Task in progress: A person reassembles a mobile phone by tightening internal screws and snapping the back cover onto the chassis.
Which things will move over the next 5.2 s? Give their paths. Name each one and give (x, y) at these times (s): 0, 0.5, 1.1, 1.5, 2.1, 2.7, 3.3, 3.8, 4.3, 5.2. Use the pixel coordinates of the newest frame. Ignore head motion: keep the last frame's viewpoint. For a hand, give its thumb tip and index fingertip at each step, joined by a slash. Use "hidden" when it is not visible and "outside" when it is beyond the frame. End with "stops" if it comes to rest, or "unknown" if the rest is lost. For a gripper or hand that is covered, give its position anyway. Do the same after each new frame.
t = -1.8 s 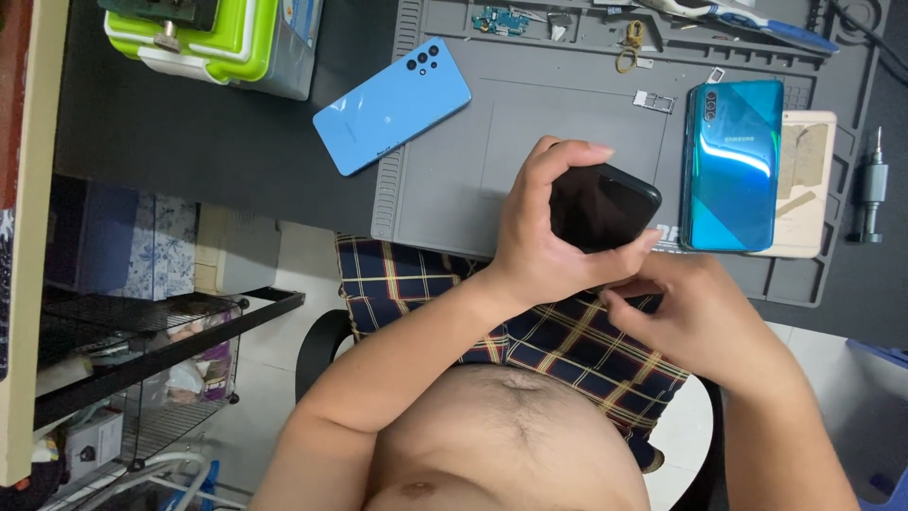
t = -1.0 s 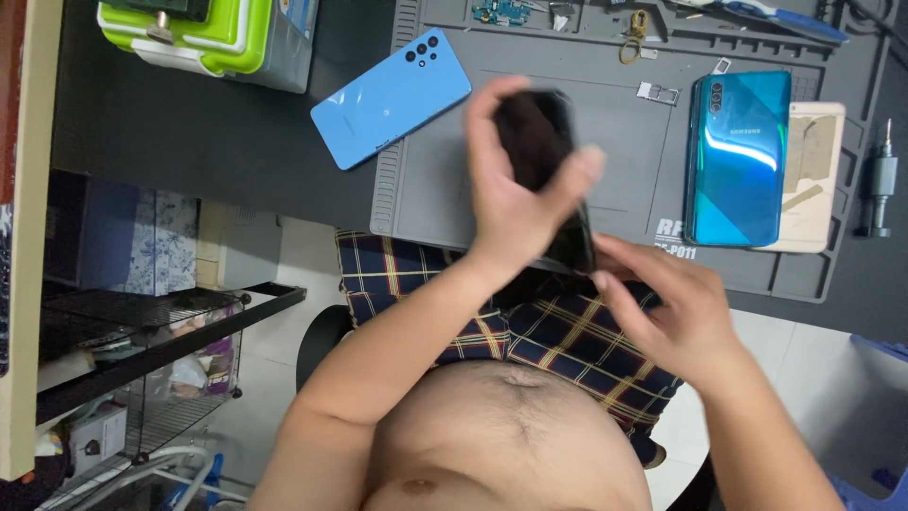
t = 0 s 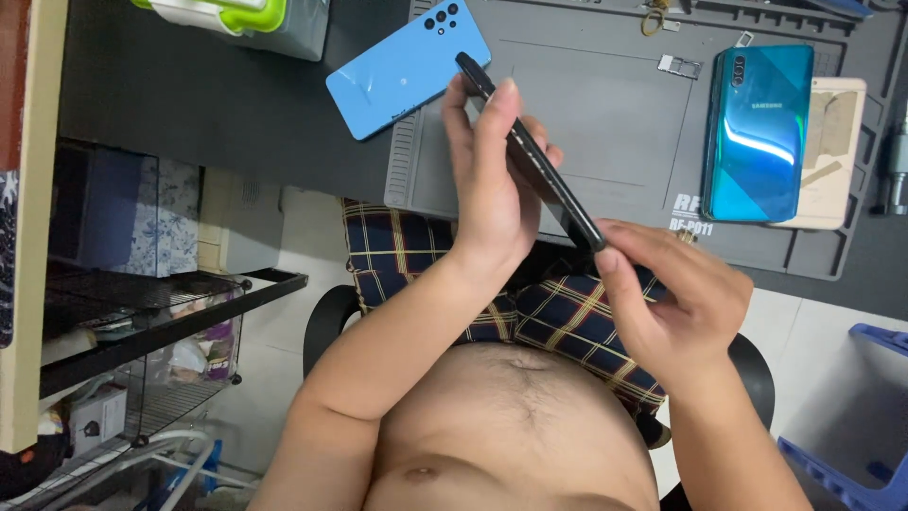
black smartphone: (533, 159) (518, 162) (577, 172) (593, 158) (585, 188) (596, 205) (601, 192) (614, 207) (572, 201) (477, 206)
left hand: (508, 92)/(488, 80) (540, 128)/(465, 78) (628, 188)/(557, 108) (647, 175)/(587, 93) (638, 210)/(567, 123) (634, 248)/(583, 132) (610, 213)/(601, 146) (609, 229)/(659, 168) (537, 205)/(524, 177) (515, 208)/(488, 136)
right hand: (608, 242)/(603, 239) (601, 235)/(593, 231) (612, 256)/(603, 249) (613, 252)/(607, 243) (633, 227)/(627, 242) (669, 224)/(660, 209) (674, 227)/(669, 210) (686, 214)/(690, 201) (668, 209)/(658, 206) (526, 172)/(509, 188)

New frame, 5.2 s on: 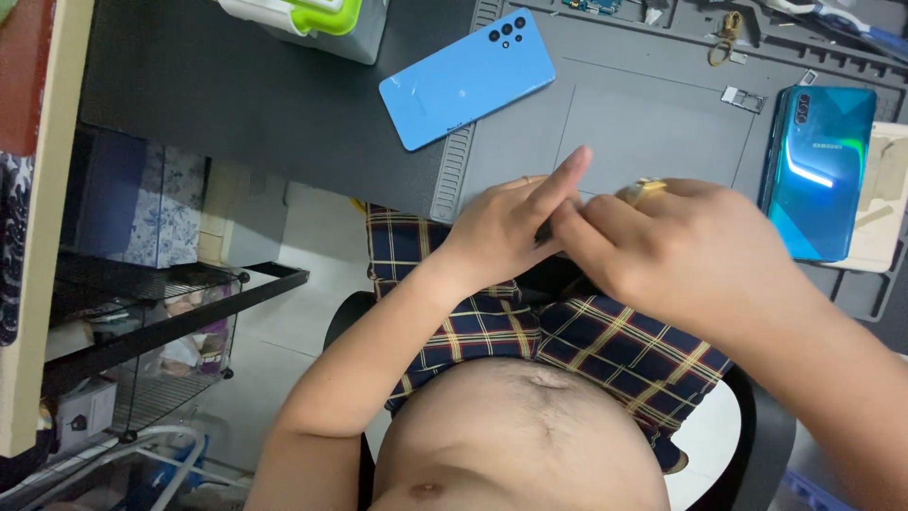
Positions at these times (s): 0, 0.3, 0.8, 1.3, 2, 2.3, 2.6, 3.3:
black smartphone: (548, 230) (572, 229) (611, 228) (632, 246) (635, 252) (640, 251) (640, 250) (632, 255)
black phone back cover: hidden hidden (618, 218) (630, 220) (643, 200) (646, 203) (650, 195) (644, 207)
left hand: (574, 231)/(575, 162) (567, 220)/(544, 168) (584, 229)/(605, 215) (599, 231)/(603, 219) (599, 243)/(581, 216) (600, 247)/(578, 217) stops
right hand: (610, 202)/(592, 217) (591, 196)/(584, 231) (734, 262)/(690, 229) (739, 236)/(711, 222) (749, 217)/(728, 225) (734, 224)/(715, 223) (712, 217)/(699, 213) (695, 237)/(647, 223)

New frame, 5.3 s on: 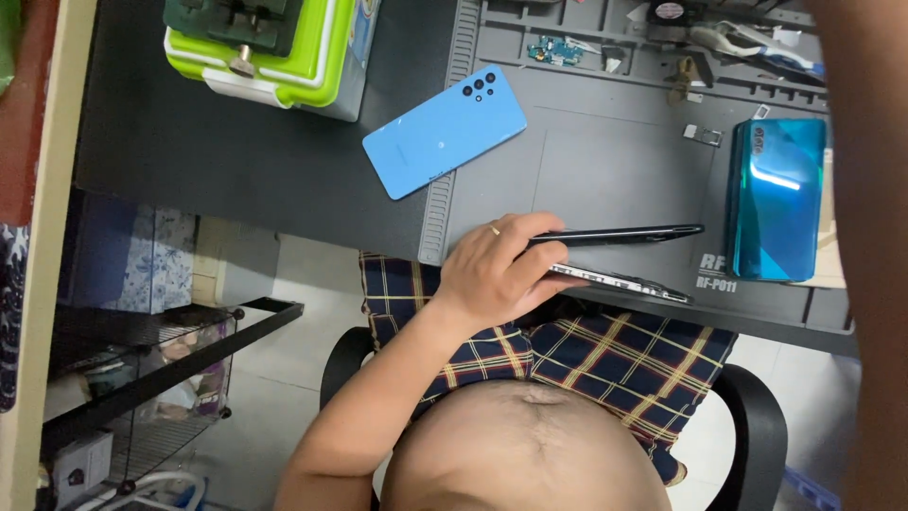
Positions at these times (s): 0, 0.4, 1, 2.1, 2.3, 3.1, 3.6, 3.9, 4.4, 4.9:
black smartphone: (613, 281) (608, 273) (608, 246) (604, 281) (604, 276) (633, 277) (629, 275) (625, 272) (649, 254) (677, 261)
black phone back cover: (616, 234) (612, 237) (616, 218) (622, 243) (616, 246) (636, 254) hidden hidden hidden hidden
left hand: (579, 277)/(557, 258) (581, 272)/(556, 250) (580, 254)/(545, 229) (571, 268)/(577, 244) (584, 275)/(593, 254) (568, 279)/(598, 246) (559, 245)/(592, 238) (541, 223)/(573, 219) (599, 271)/(586, 217) (595, 277)/(616, 241)

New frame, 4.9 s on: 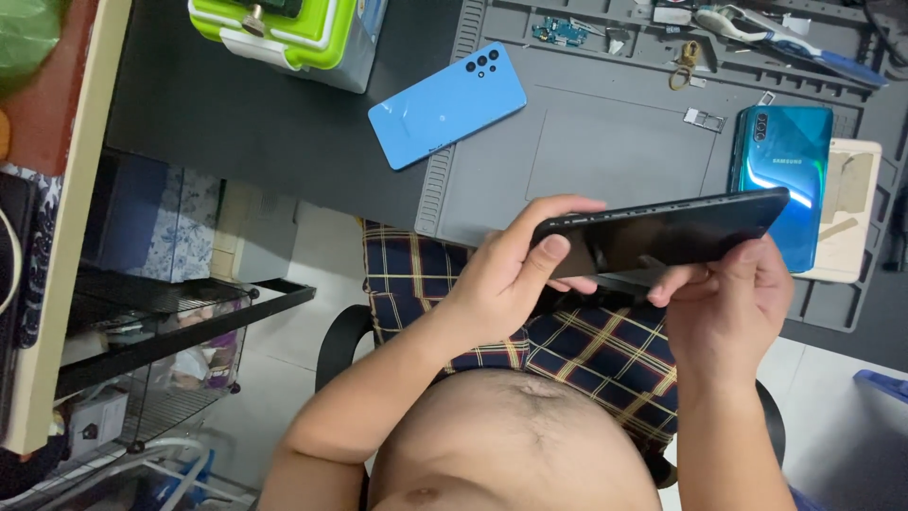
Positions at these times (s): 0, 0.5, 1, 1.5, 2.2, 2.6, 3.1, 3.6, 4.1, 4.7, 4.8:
black smartphone: (657, 236) (645, 271) (637, 255) (684, 272) (625, 303) (616, 280) (605, 267) (614, 277) (609, 283) (622, 285) (618, 284)
left hand: (563, 237)/(593, 209) (553, 247)/(589, 233) (531, 230)/(567, 212) (598, 319)/(596, 290) (601, 321)/(614, 302) (594, 288)/(603, 270) (586, 274)/(585, 252) (586, 281)/(586, 268) (581, 290)/(582, 262) (594, 280)/(599, 280) (578, 263)/(595, 279)
right hand: (748, 247)/(713, 258) (755, 270)/(721, 239) (704, 279)/(674, 279) (747, 275)/(752, 323) (618, 311)/(633, 305) (619, 288)/(626, 269) (628, 274)/(622, 258) (643, 285)/(635, 271) (645, 293)/(636, 279) (670, 296)/(663, 281) (670, 294)/(662, 279)

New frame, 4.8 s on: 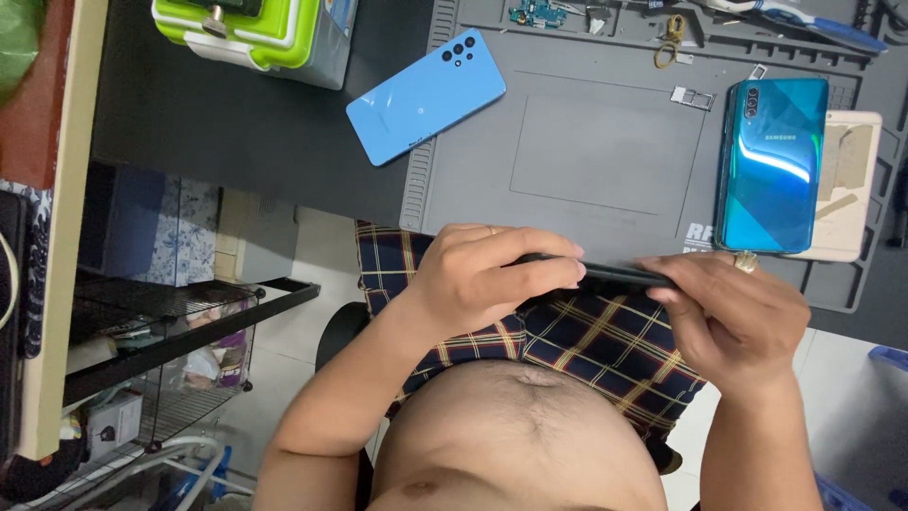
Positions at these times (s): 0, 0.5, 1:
left hand: (561, 256)/(577, 272) (572, 261)/(564, 244) (561, 242)/(594, 254)
right hand: (657, 284)/(650, 269) (648, 263)/(636, 254) (649, 261)/(638, 255)

